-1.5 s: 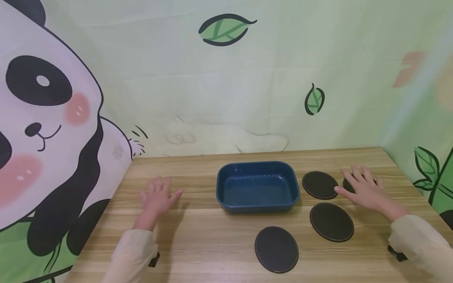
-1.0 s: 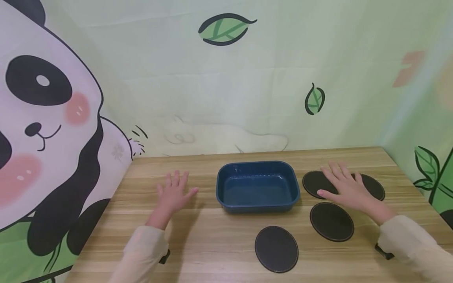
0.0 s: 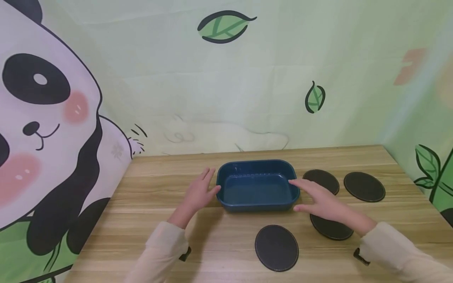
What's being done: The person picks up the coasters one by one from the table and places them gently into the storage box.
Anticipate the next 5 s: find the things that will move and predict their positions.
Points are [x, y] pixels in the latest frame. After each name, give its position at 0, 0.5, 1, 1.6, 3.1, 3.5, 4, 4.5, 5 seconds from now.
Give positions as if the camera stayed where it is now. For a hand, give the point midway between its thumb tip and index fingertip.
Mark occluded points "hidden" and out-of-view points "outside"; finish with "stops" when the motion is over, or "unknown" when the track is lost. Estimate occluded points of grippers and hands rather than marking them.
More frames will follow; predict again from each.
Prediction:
round black coaster: [276, 248] [276, 248] [276, 248] [276, 248] [277, 252] [276, 252] [262, 231] [254, 198] [253, 182]
right hand: [284, 191] [276, 207] [273, 215] [270, 221] [273, 224] [272, 222] [263, 205] [262, 182] [262, 173]

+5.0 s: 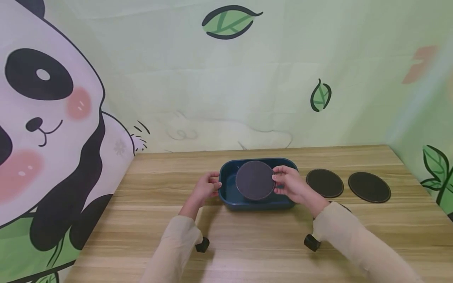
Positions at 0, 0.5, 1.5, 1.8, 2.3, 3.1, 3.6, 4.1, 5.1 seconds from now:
right hand: [266, 172] [263, 172] [263, 178] [264, 177] [268, 178] [296, 187] [313, 195] [320, 200] [325, 201]

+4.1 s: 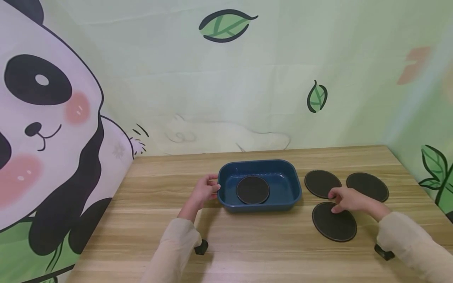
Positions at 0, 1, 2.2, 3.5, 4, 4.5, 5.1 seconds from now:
round black coaster: [334, 222] [335, 221] [325, 213] [270, 180] [259, 180] [255, 183] [253, 187]
right hand: [319, 201] [324, 202] [319, 192] [277, 169] [267, 171] [262, 174] [259, 177]

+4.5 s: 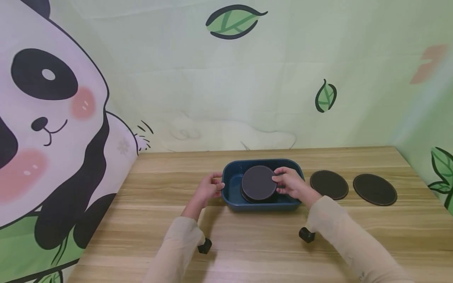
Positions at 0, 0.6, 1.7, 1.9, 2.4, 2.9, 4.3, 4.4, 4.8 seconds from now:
right hand: [266, 173] [264, 176] [269, 172] [269, 170] [281, 162] [301, 161] [317, 175] [317, 175] [319, 178]

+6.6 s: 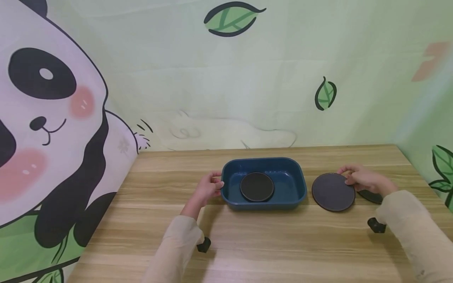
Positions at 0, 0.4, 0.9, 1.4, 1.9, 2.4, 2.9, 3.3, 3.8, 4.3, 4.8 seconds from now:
round black coaster: [333, 192] [333, 188] [322, 180] [301, 174] [283, 172] [267, 176] [260, 180] [258, 183] stops
right hand: [329, 176] [329, 172] [319, 165] [302, 161] [287, 161] [272, 164] [265, 169] [263, 172] [264, 173] [265, 173] [268, 169]

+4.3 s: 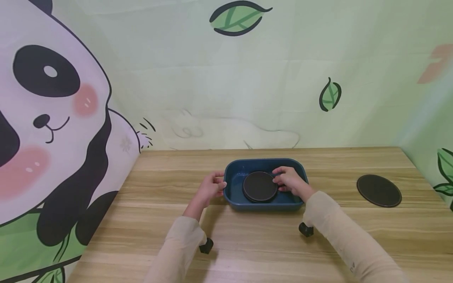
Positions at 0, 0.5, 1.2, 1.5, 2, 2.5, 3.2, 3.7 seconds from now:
right hand: [267, 174] [271, 170] [296, 160] [310, 159] [325, 160] [339, 166] [351, 171] [362, 174]

